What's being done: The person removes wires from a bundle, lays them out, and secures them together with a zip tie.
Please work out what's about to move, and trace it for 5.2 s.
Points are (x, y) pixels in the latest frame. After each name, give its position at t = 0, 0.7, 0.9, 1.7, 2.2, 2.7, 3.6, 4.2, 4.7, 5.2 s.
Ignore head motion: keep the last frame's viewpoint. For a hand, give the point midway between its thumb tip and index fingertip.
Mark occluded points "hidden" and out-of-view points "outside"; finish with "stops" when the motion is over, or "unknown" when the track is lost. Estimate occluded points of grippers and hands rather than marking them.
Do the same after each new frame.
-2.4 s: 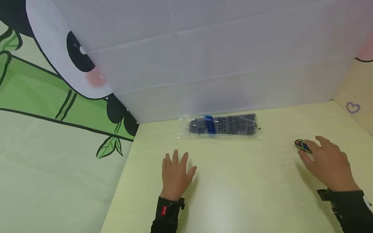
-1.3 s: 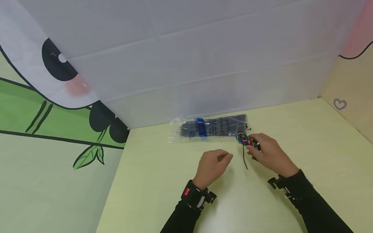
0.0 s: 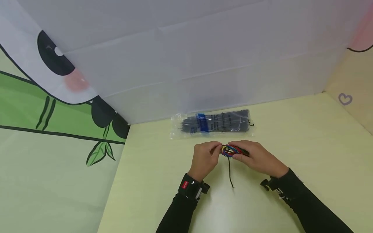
multicolored wire bundle: (234, 151) (235, 152) (236, 152) (247, 140) (245, 143) (240, 146) (246, 151) (242, 153) (249, 154) (247, 154)
black wire: (230, 171) (221, 147) (222, 148) (223, 148) (230, 154) (236, 154) (237, 165) (242, 163) (226, 177) (223, 180)
left hand: (217, 146) (213, 144) (214, 146) (205, 155) (223, 146) (223, 146) (231, 149) (227, 149) (234, 157) (232, 161)
right hand: (224, 151) (225, 153) (227, 153) (242, 140) (237, 144) (232, 148) (234, 153) (234, 156) (238, 155) (239, 155)

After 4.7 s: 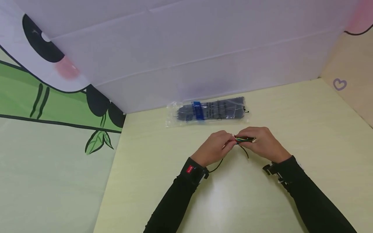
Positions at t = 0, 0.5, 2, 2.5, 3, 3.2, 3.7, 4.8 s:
multicolored wire bundle: (242, 139) (240, 139) (236, 133) (264, 123) (299, 121) (293, 118) (304, 122) (304, 122)
black wire: (221, 162) (218, 165) (233, 146) (217, 127) (211, 127) (219, 136) (226, 139) (227, 148)
left hand: (229, 143) (226, 147) (216, 136) (187, 132) (187, 137) (195, 141) (198, 141) (179, 152)
right hand: (232, 141) (233, 141) (235, 134) (263, 126) (295, 124) (281, 125) (246, 142) (266, 145)

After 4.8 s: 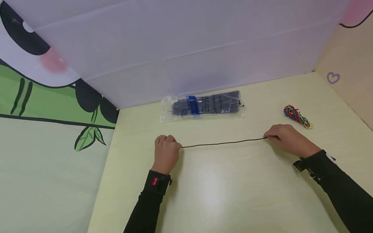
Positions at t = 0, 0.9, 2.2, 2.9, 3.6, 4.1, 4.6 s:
multicolored wire bundle: (297, 116) (297, 116) (245, 130) (230, 137) (232, 136) (220, 132) (222, 135)
black wire: (221, 143) (227, 137) (177, 146) stops
left hand: (174, 147) (172, 149) (215, 138) (213, 133) (212, 142) (211, 130) (212, 133)
right hand: (260, 139) (272, 139) (241, 134) (224, 140) (229, 131) (217, 134) (222, 137)

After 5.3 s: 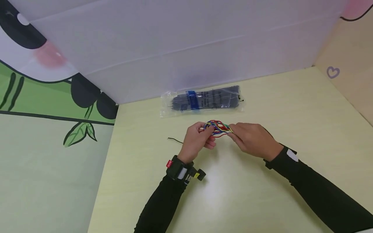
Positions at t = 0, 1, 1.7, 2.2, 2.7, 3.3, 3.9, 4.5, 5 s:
multicolored wire bundle: (217, 128) (222, 128) (225, 122) (229, 125) (242, 115) (248, 123) (261, 117) (250, 118) (250, 118)
red wire: hidden (221, 139) (219, 131) (214, 126) (208, 121) (211, 125) (216, 120) (186, 120) (195, 125)
left hand: (209, 128) (210, 128) (207, 124) (214, 124) (190, 123) (184, 130) (184, 127) (216, 123) (222, 128)
right hand: (224, 134) (225, 131) (231, 127) (230, 130) (242, 120) (251, 125) (261, 120) (247, 122) (247, 120)

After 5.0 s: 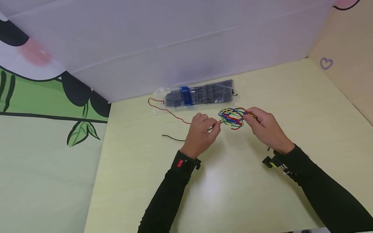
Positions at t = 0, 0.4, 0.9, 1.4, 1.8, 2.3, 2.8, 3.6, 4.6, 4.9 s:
multicolored wire bundle: (234, 117) (257, 112) (280, 106) (280, 108) (283, 111) stops
red wire: (186, 122) (182, 121) (177, 119) (182, 122) (192, 118) (215, 124) (223, 115) (222, 109) (221, 122) (221, 117)

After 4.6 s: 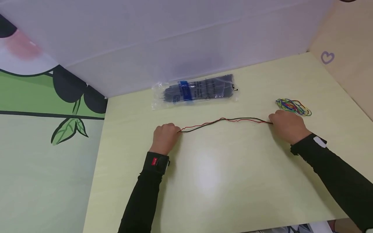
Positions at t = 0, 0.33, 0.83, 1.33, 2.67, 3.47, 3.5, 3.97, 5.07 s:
multicolored wire bundle: (294, 107) (294, 107) (289, 105) (276, 102) (231, 131) (230, 126) (232, 125) (237, 124) (238, 129)
blue wire: hidden hidden hidden hidden (201, 122) (182, 123) (183, 125) (224, 122) (208, 125)
left hand: (173, 133) (171, 132) (173, 130) (188, 125) unknown
right hand: (268, 125) (268, 122) (282, 105) (268, 106) (229, 126) (232, 118) (232, 118) (237, 119) (240, 128)

